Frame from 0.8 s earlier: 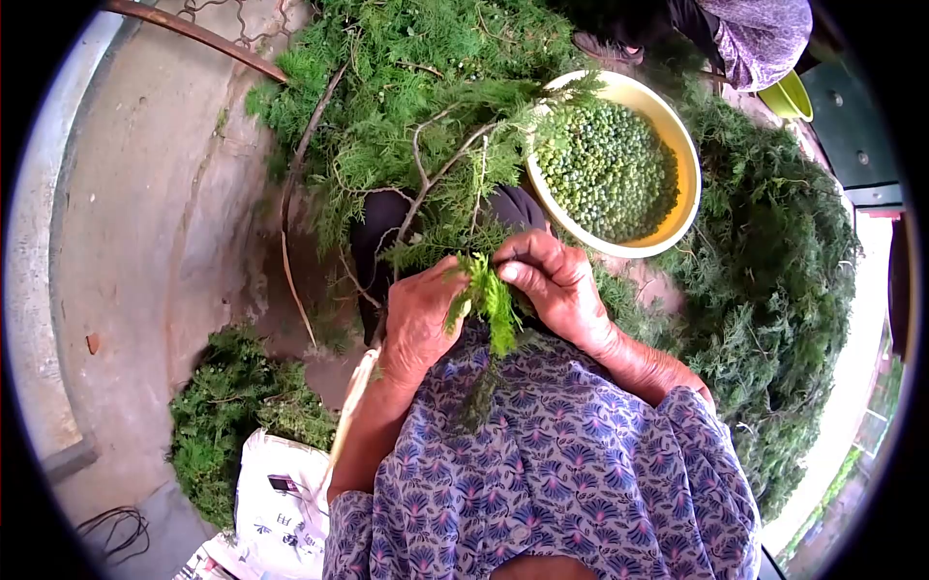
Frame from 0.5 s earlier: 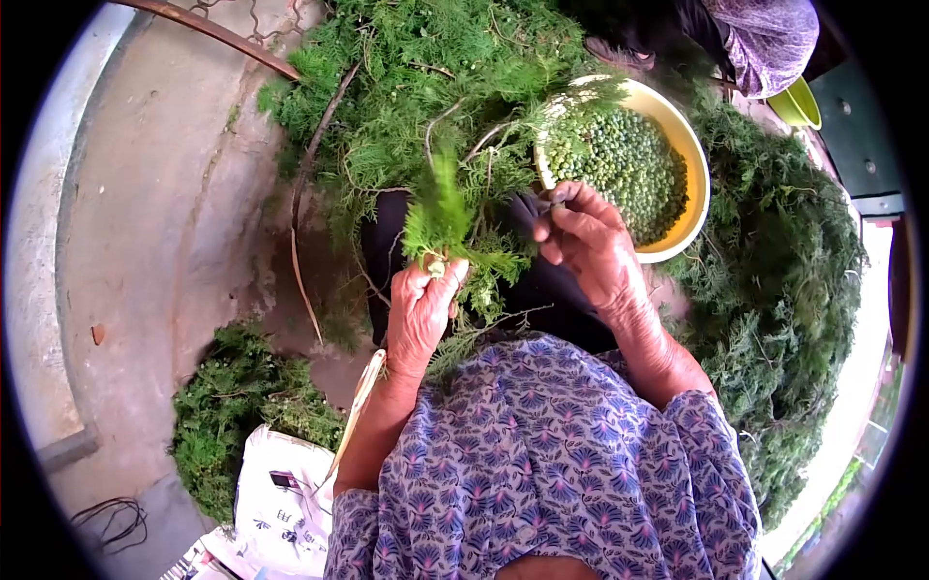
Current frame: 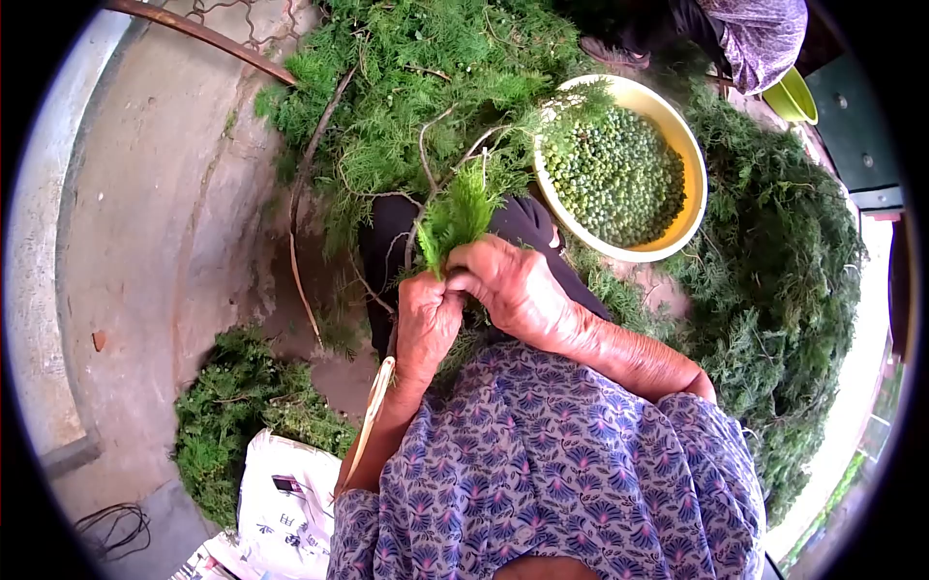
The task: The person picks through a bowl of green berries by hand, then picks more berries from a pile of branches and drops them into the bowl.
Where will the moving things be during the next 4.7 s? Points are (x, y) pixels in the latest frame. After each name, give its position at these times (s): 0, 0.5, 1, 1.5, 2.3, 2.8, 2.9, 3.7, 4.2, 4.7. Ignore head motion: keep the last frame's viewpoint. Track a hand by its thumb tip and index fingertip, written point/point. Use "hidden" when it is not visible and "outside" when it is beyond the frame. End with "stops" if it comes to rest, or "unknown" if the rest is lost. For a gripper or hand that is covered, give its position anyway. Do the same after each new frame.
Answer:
leafy conifer branch with green berries: (443, 225) (437, 238) (443, 232) (444, 198) (420, 212) (414, 210) (408, 217) (409, 229) (411, 236) (412, 237)
left hand: (458, 280)/(463, 267) (386, 245)/(404, 245) (390, 253)/(409, 252) (426, 355)/(420, 328) (373, 252)/(379, 244) (412, 230)/(416, 228) (392, 229)/(388, 218) (427, 241)/(422, 230) (420, 242)/(418, 239) (411, 238)/(412, 230)
right hand: (454, 289)/(456, 263) (648, 163)/(643, 145) (528, 216)/(518, 180) (520, 200)/(515, 201) (437, 229)/(435, 225) (435, 252)/(429, 242) (431, 264)/(426, 254) (420, 214)/(393, 204) (444, 171)/(443, 165) (425, 197)/(426, 196)

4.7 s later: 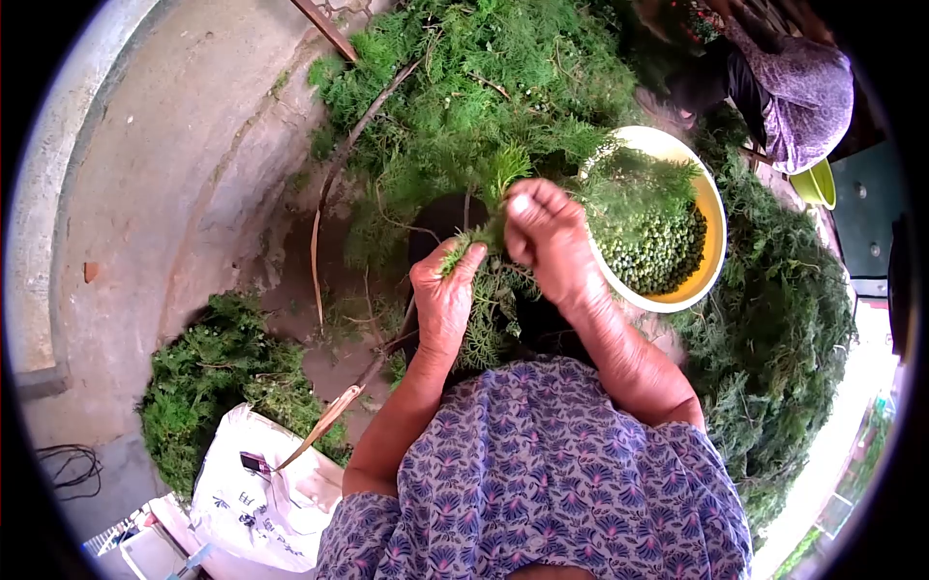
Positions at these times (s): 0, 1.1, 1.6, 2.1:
right hand: (509, 209)/(510, 208) (521, 258)/(518, 251) (539, 237)/(530, 229) (526, 232)/(515, 230)

